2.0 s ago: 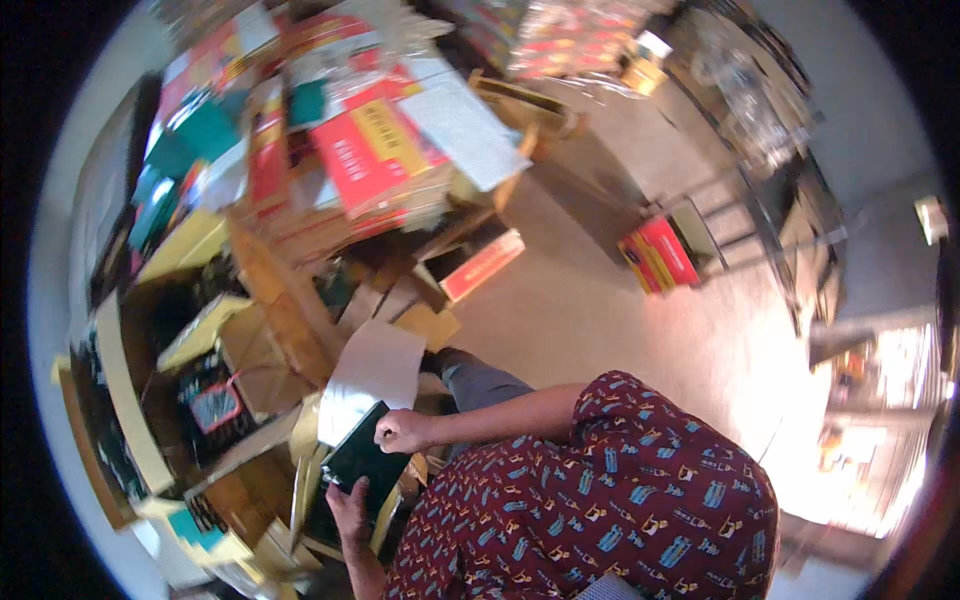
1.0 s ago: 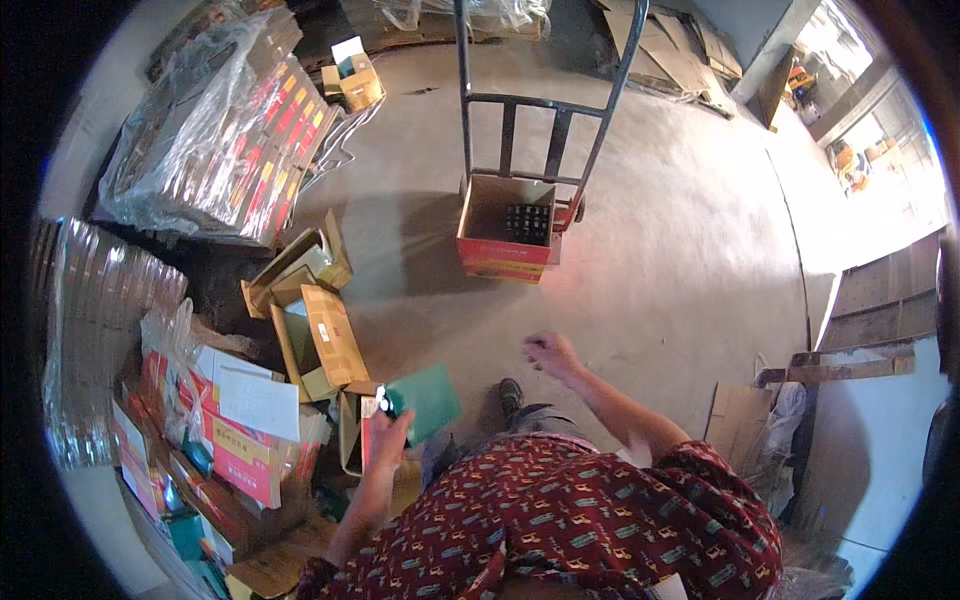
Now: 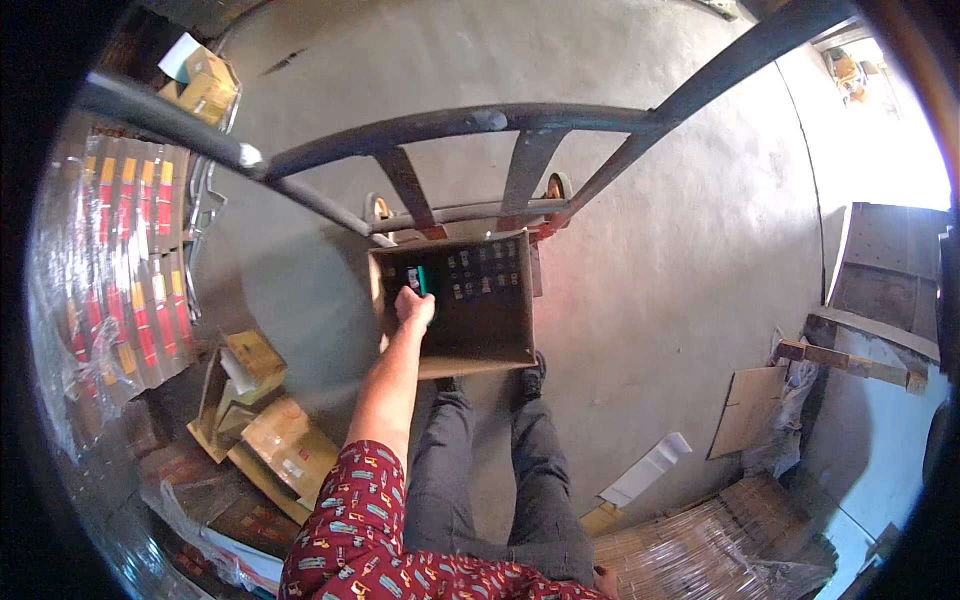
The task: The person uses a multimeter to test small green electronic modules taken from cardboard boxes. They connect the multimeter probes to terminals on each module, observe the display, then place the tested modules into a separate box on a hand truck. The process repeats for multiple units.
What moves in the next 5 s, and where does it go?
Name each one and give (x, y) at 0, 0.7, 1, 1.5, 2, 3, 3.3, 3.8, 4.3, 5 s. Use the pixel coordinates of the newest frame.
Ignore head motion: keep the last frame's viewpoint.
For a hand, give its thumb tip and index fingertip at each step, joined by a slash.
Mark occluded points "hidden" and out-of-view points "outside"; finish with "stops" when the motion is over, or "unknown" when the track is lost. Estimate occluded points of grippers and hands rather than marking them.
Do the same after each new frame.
green battery cell: (417, 280) (439, 293) (439, 293) hidden hidden hidden hidden hidden hidden hidden
left hand: (429, 296)/(413, 295) (456, 317)/(440, 300) (421, 429)/(416, 416) (529, 586)/(528, 583) (595, 569)/(597, 562) outside outside outside outside outside
right hand: (586, 569)/(586, 566) (617, 544)/(614, 545) (647, 451)/(649, 457) (573, 349)/(573, 345) (469, 573)/(466, 568) outside outside outside outside outside

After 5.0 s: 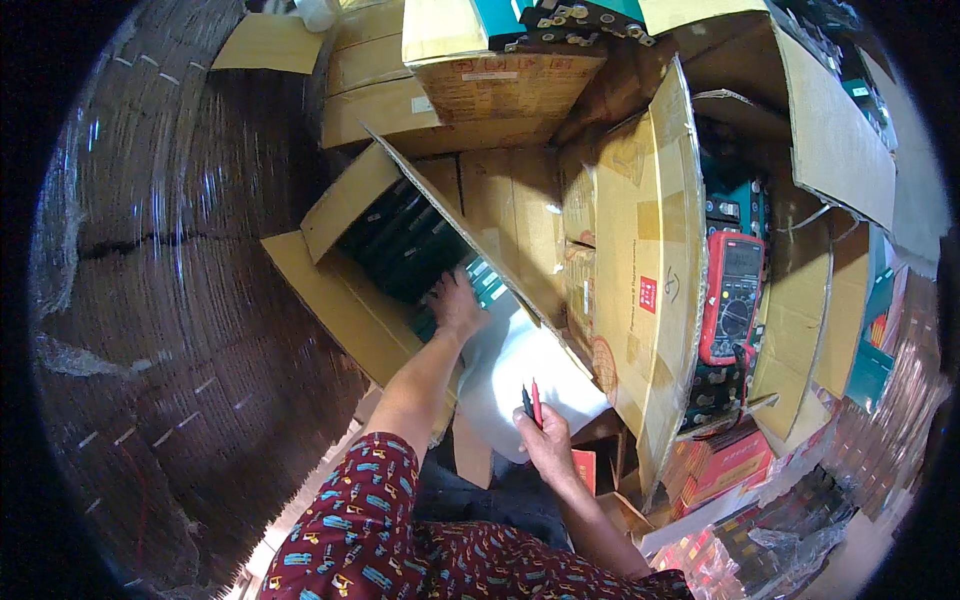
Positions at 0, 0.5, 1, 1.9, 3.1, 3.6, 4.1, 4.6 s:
pair of green battery cells: (473, 291) (473, 291) (460, 304) (458, 318) (454, 287) (460, 297) (449, 331) (472, 396)
red and black multimeter probes: (533, 406) (501, 322) hidden hidden (507, 366) (520, 329) (527, 331) (531, 403)
left hand: (482, 312)/(458, 266) (483, 317)/(456, 263) (481, 258)/(471, 252) (482, 266)/(481, 270) (465, 299)/(454, 266) (449, 316)/(439, 273) (424, 369)/(414, 303) (440, 438)/(416, 362)
right hand: (516, 413)/(516, 419) (495, 312)/(489, 316) (509, 291)/(491, 284) (503, 282)/(484, 277) (488, 362)/(478, 357) (508, 324)/(505, 310) (508, 331)/(500, 323) (513, 405)/(502, 390)

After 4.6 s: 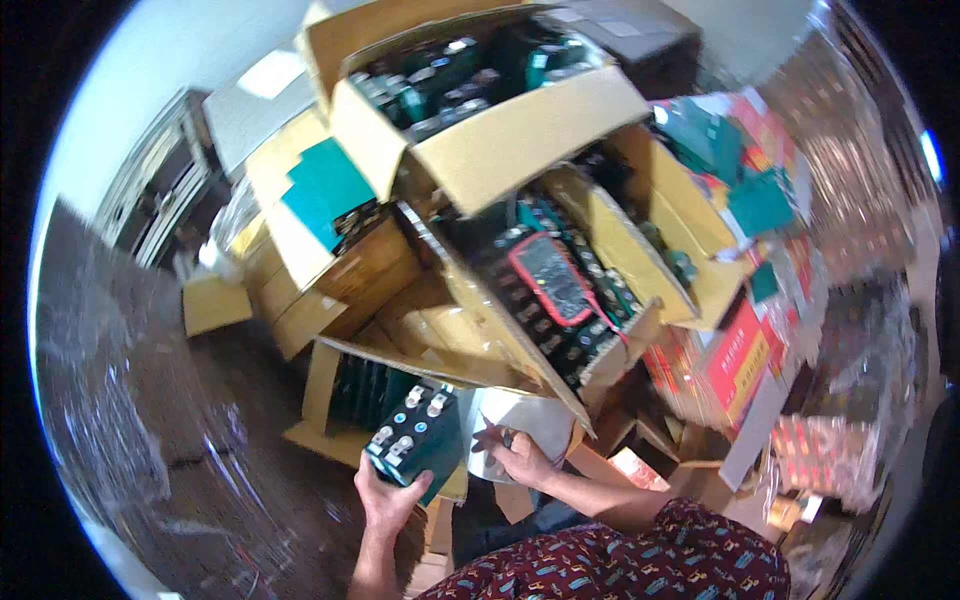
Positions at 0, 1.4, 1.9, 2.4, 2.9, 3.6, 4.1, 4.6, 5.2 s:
pair of green battery cells: (418, 433) (522, 516) (524, 495) (594, 300) (607, 280) (604, 293) (592, 303) (605, 296) (596, 306)
red and black multimeter probes: (497, 435) (632, 335) (533, 290) (567, 266) (634, 231) (663, 266) (661, 310) (670, 322) (658, 333)
red digital multimeter: (552, 279) (552, 279) (532, 268) (567, 246) (576, 249) stops
left hand: (429, 474)/(393, 441) (532, 549)/(488, 501) (536, 530)/(471, 491) (615, 346)/(539, 306) (622, 319)/(580, 272) (582, 342)/(572, 268) (560, 341)/(574, 268) (565, 315)/(595, 260) (552, 319)/(576, 242)
right hand: (484, 442)/(475, 440) (616, 360)/(628, 349) (538, 312)/(553, 288) (571, 279)/(580, 260) (629, 273)/(617, 238) (634, 303)/(642, 257) (623, 341)/(646, 306) (629, 345)/(657, 324) (620, 359)/(644, 328)

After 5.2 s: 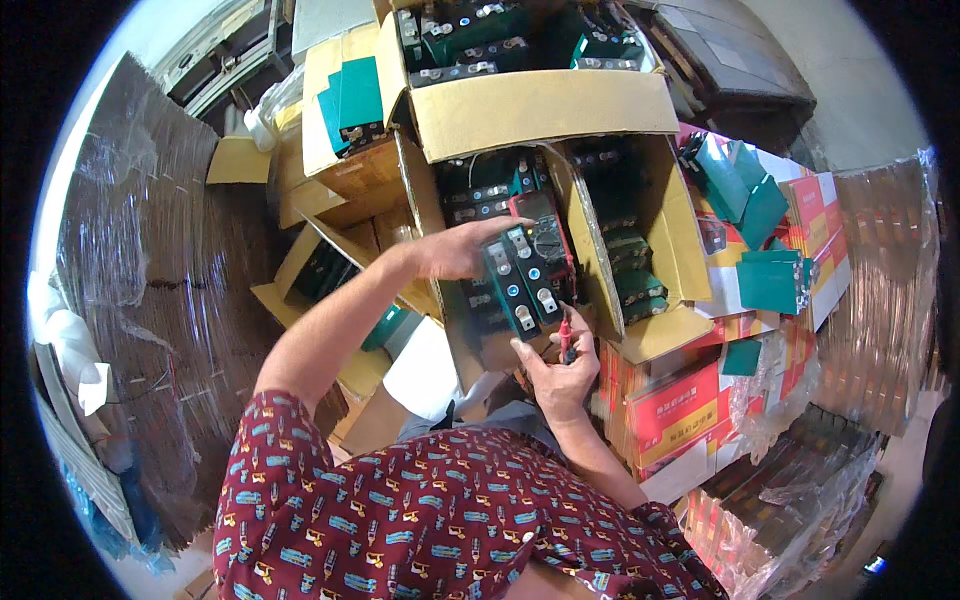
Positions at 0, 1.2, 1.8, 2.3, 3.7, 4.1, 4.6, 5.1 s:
pair of green battery cells: (522, 285) (468, 305) (474, 301) (476, 301) (469, 264) (401, 284) (351, 329) (388, 322)
red and black multimeter probes: (567, 339) (492, 338) (485, 334) (469, 347) (539, 264) (536, 291) (474, 365) (437, 407)
left hand: (482, 278)/(535, 222) (409, 330)/(411, 295) (411, 319)/(416, 310) (410, 320)/(410, 313) (476, 270)/(438, 251) (386, 306)/(352, 276) (341, 348)/(311, 323) (395, 352)/(383, 318)
right hand: (518, 342)/(555, 327) (489, 354)/(484, 331) (481, 350)/(483, 331) (471, 359)/(469, 342) (521, 292)/(536, 265) (513, 308)/(521, 306) (460, 376)/(471, 380) (429, 413)/(435, 416)

